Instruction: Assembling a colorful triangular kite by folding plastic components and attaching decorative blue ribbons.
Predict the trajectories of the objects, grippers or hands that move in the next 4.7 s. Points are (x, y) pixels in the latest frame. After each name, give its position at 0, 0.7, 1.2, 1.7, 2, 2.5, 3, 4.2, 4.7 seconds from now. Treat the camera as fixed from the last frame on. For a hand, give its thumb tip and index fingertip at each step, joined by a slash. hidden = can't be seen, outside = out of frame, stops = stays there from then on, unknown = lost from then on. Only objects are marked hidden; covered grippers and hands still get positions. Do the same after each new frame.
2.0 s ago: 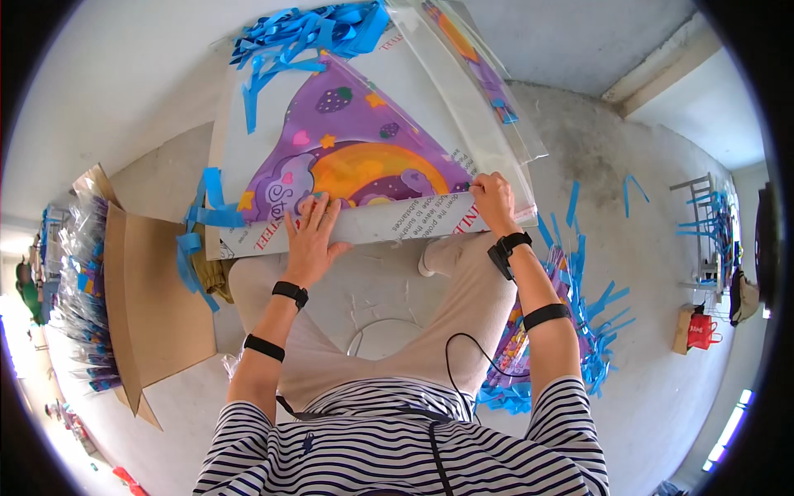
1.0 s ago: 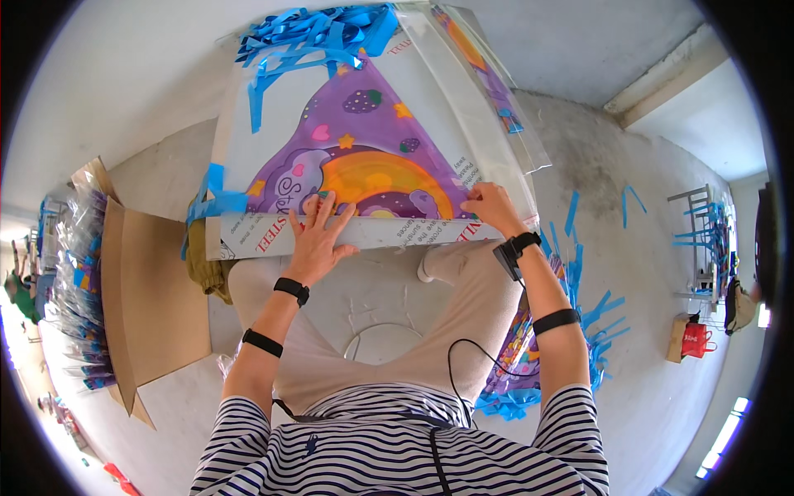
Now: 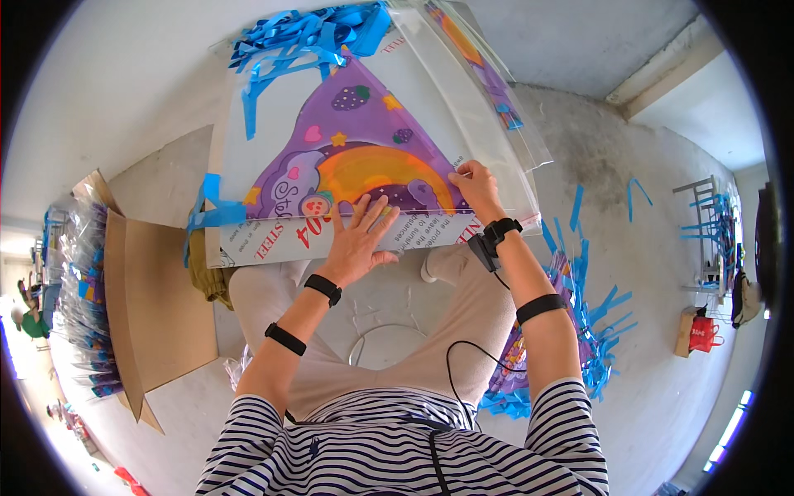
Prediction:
purple triangular kite: (350, 154) (353, 156) (350, 153) (351, 159) (347, 168) (346, 165) (339, 172) (345, 175) (347, 167)
left hand: (394, 259)/(396, 209) (389, 265)/(392, 212) (394, 257)/(390, 205) (391, 266)/(387, 215) (390, 275)/(385, 220) (390, 264)/(381, 210) (374, 235)/(370, 198) (367, 124)/(372, 124) (367, 116)/(369, 115)
right hand: (452, 178)/(459, 174) (458, 204)/(467, 200) (462, 200)/(471, 199) (458, 219)/(465, 208) (453, 215)/(456, 197) (452, 209)/(454, 189) (453, 215)/(460, 203) (447, 228)/(459, 209) (445, 220)/(459, 210)

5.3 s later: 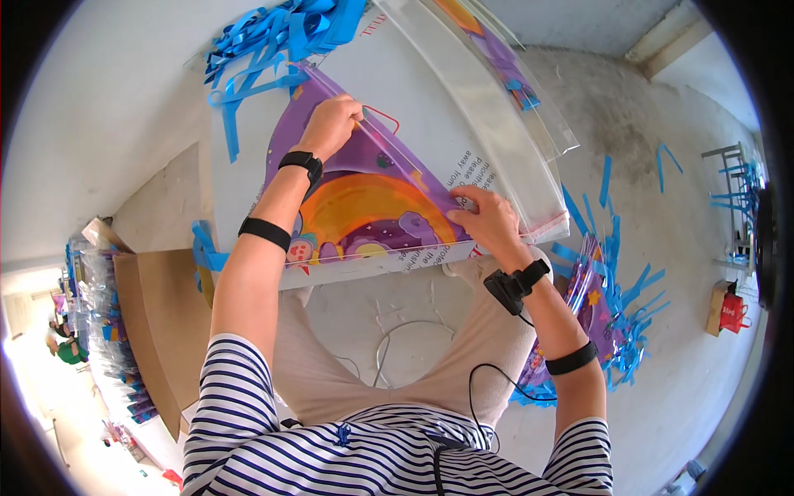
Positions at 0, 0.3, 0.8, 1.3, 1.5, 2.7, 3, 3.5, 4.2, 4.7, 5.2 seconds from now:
left hand: (355, 120)/(358, 119) (362, 120)/(358, 118) (361, 119)/(356, 117) (350, 122)/(353, 117) (350, 121)/(353, 115) (348, 122)/(350, 118) (346, 125)/(349, 118) (351, 120)/(352, 118) (357, 117)/(352, 118) (357, 114)/(359, 116) (361, 119)/(361, 102)
right hand: (451, 216)/(454, 200) (440, 207)/(440, 183) (445, 211)/(441, 184) (440, 213)/(432, 188) (442, 214)/(436, 190) (444, 220)/(430, 191) (442, 219)/(433, 192) (445, 215)/(428, 179) (436, 211)/(416, 168) (437, 211)/(416, 166) (436, 203)/(415, 164)

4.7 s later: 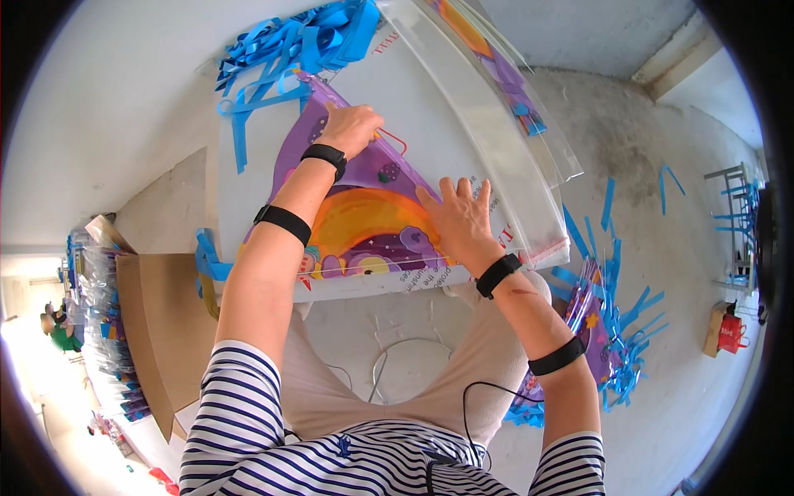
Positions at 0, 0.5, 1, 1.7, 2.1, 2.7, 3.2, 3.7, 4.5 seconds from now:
left hand: (367, 133)/(368, 135) (370, 137)/(370, 121) (382, 157)/(352, 121) (364, 139)/(341, 113) (326, 125)/(300, 119) (315, 133)/(295, 132) (307, 130)/(295, 129) stops

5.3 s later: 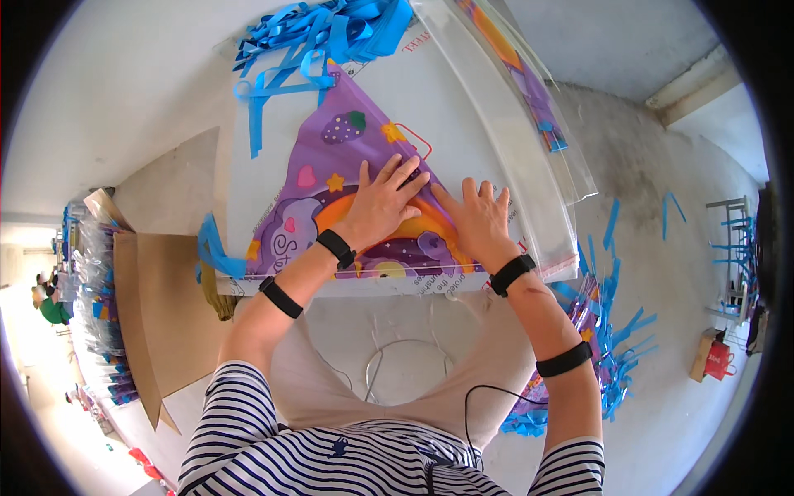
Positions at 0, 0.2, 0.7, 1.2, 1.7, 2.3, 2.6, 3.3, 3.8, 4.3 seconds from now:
left hand: (414, 213)/(424, 178) (415, 220)/(425, 183) (428, 257)/(434, 219) (440, 248)/(435, 191) (439, 241)/(437, 190) (434, 226)/(435, 188) (400, 257)/(403, 224) (344, 314)/(330, 263) (384, 317)/(377, 264) (381, 313)/(378, 262)
right hand: (451, 232)/(438, 188) (453, 225)/(436, 187) (469, 229)/(438, 182) (470, 230)/(440, 181) (437, 246)/(430, 218) (430, 256)/(446, 214) (441, 253)/(454, 213) (443, 249)/(457, 209) (428, 253)/(448, 211) (402, 282)/(424, 241)

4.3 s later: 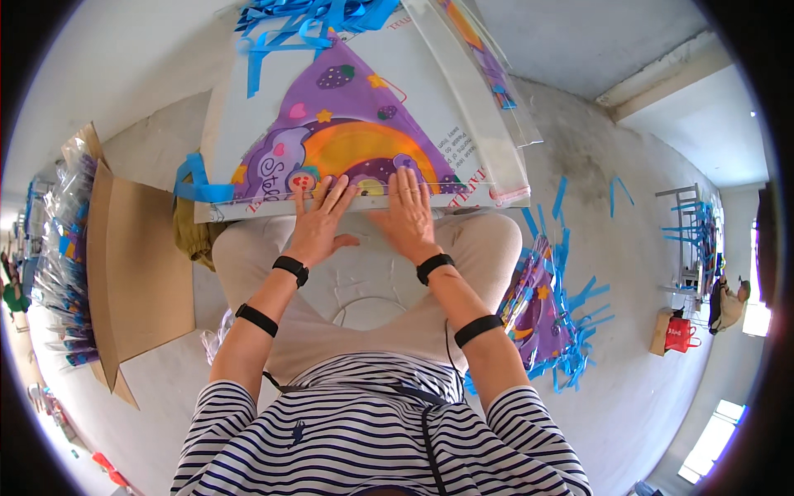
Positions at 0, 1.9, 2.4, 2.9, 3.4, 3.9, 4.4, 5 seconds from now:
blue ribbon kite tail: (193, 184) (188, 183) (192, 183) (179, 193) (183, 191) stops
left hand: (353, 243)/(354, 188) (204, 186)/(207, 192) (198, 190)/(186, 191) (231, 201)/(232, 197) (230, 194)/(230, 195) (276, 229)/(273, 202) (297, 236)/(285, 197) (224, 205)/(216, 197)
right hand: (373, 212)/(395, 174) (361, 210)/(355, 183) (360, 214)/(354, 184) (357, 217)/(353, 184) (354, 218)/(348, 183) (350, 218)/(348, 183) (351, 217)/(346, 183) (306, 221)/(298, 189)

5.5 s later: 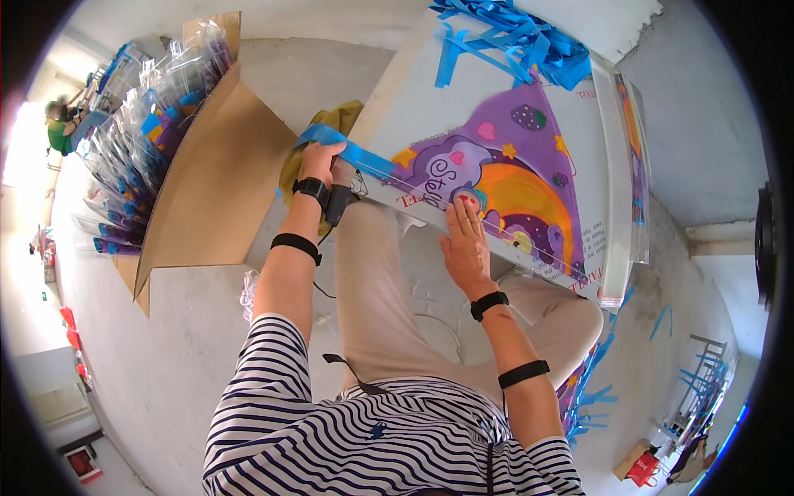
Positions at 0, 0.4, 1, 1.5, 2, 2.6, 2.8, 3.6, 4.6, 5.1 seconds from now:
blue ribbon kite tail: (333, 140) (335, 135) (362, 123) (419, 153) (489, 127) (544, 243) (548, 247) (529, 237) (527, 235) (522, 232)
left hand: (341, 141)/(337, 141) (340, 135)/(333, 134) (360, 113)/(354, 110) (449, 178)/(455, 159) (549, 205)/(579, 163) (597, 381)/(609, 372) (494, 241)/(510, 224) (448, 199)/(452, 187) (427, 187)/(438, 175) (368, 181)/(384, 162)

